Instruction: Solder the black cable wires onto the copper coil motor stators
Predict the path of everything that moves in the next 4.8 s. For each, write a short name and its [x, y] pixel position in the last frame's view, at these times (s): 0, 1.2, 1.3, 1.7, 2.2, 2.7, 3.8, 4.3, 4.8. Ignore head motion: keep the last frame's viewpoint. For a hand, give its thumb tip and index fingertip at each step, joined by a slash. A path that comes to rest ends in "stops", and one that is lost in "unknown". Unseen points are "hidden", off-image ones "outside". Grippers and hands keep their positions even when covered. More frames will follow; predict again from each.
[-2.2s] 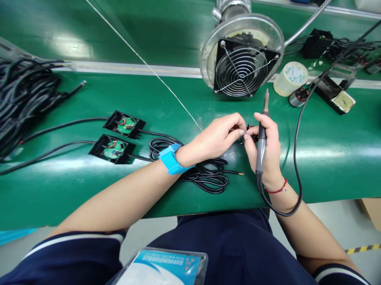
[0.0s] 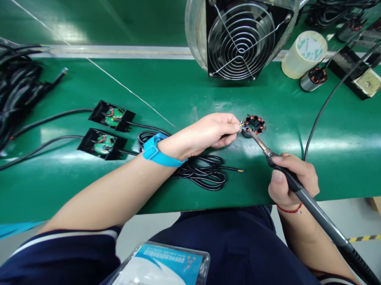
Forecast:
soldering iron: [295, 184] [283, 167] [285, 160] [272, 133] [263, 132] [268, 131] [269, 127] [260, 129] [264, 128]
copper coil motor stator: [254, 126] [254, 126] [254, 126] [250, 125] [246, 127] [248, 128] [249, 128] [244, 129] [242, 129]
thin solder wire: [131, 91] [127, 90] [126, 89] [124, 84] [106, 67] [102, 61] [98, 55] [95, 52] [91, 52]
left hand: [239, 130]/[237, 132] [243, 129]/[239, 131] [242, 129]/[238, 131] [240, 129]/[238, 130] [240, 126]/[238, 128] [240, 128]/[240, 127] [239, 126]/[239, 125] [239, 124]/[236, 126] [236, 121]/[233, 122]
right hand: [270, 171]/[271, 157] [261, 157]/[270, 138] [265, 151]/[278, 125] [255, 133]/[252, 116] [251, 132]/[243, 118] [246, 131]/[248, 110] [250, 126]/[251, 106] [250, 128]/[241, 115] [246, 126]/[246, 108]

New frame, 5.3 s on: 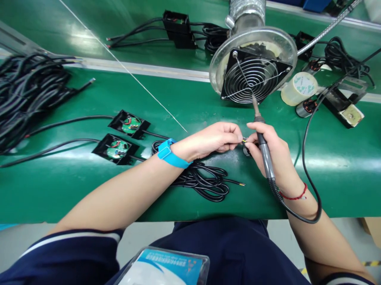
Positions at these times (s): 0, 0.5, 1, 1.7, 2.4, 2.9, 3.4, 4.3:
soldering iron: [264, 146] [265, 146] [274, 145] [272, 146] [270, 149] [260, 152] [269, 147] [268, 145]
copper coil motor stator: [248, 148] [248, 147] [252, 149] [255, 153] [252, 159] [249, 156] [248, 150] hidden
black cable with circuit box: [161, 146] [160, 145] [161, 146] [160, 147] [161, 147] [162, 148] [162, 145] [161, 137]
thin solder wire: [137, 81] [139, 82] [140, 80] [137, 80] [134, 72] [100, 22] outside outside
right hand: [248, 144]/[245, 128] [250, 146]/[254, 128] [256, 141]/[261, 126] [253, 142]/[258, 127] [252, 145]/[256, 127] [251, 146]/[248, 134] [257, 141]/[262, 126] [250, 145]/[256, 124]

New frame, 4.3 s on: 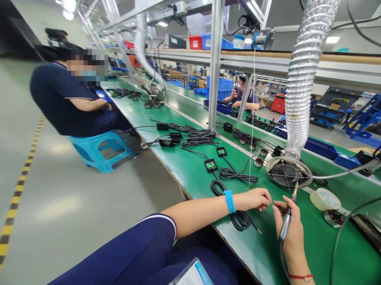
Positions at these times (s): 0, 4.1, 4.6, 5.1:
soldering iron: [288, 218] hidden hidden [370, 276]
copper coil motor stator: hidden [220, 131] [228, 140] [241, 157]
left hand: [271, 206]/[271, 203] [222, 128]/[218, 126] unknown

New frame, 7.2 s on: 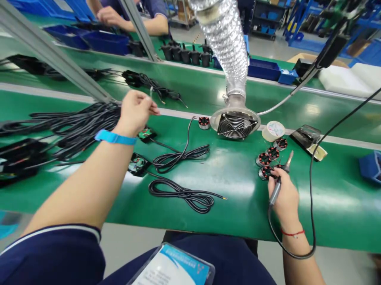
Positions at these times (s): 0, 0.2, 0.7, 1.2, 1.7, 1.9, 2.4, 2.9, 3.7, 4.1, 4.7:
soldering iron: [278, 185] [266, 186] [262, 186] [287, 191] [263, 175] [279, 178] [282, 181] [286, 181] [289, 182] stops
thin solder wire: [128, 67] [141, 93] [155, 109] [168, 116] [175, 93] [186, 90] [173, 73] [180, 90] [196, 117] [200, 112] [203, 103]
copper coil motor stator: [266, 173] [259, 173] [239, 176] [239, 176] [239, 176] [239, 176] [239, 176] [239, 176] [239, 176] [239, 176] hidden
copper coil motor stator: [282, 169] [282, 169] [282, 169] [282, 169] [282, 169] [282, 169] [282, 169] [285, 171] [293, 171] [293, 171] [296, 173]
left hand: [157, 107]/[158, 108] [197, 147]/[196, 147] [231, 169]/[225, 175] [231, 168]/[228, 171] [246, 163]/[249, 165] [249, 163]/[252, 164] [248, 166]/[251, 166] [249, 160]/[247, 163] [251, 167]/[249, 170] [253, 163]/[251, 167] [255, 162]/[251, 160]
right hand: [270, 179]/[273, 171] [258, 180]/[258, 171] [259, 182]/[252, 170] [276, 186]/[276, 176] [263, 176]/[259, 162] [273, 179]/[275, 164] [279, 177]/[279, 166] [278, 176]/[283, 165] [281, 176]/[288, 163] stops

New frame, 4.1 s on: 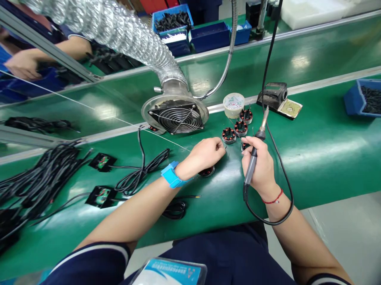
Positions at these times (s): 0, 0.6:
thin solder wire: [119, 119] [118, 107]

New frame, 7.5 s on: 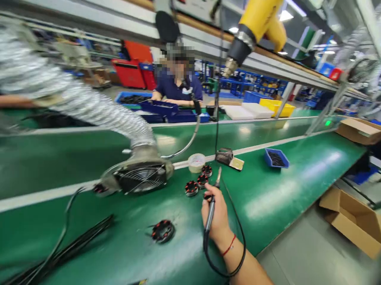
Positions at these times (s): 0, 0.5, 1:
soldering iron: [212, 208] [212, 206] [169, 233]
copper coil motor stator: [163, 231] [163, 231] [170, 227]
copper coil motor stator: [208, 198] [197, 200] [196, 200]
right hand: [204, 203]/[204, 186] [206, 202]/[208, 188] [163, 240]/[154, 221]

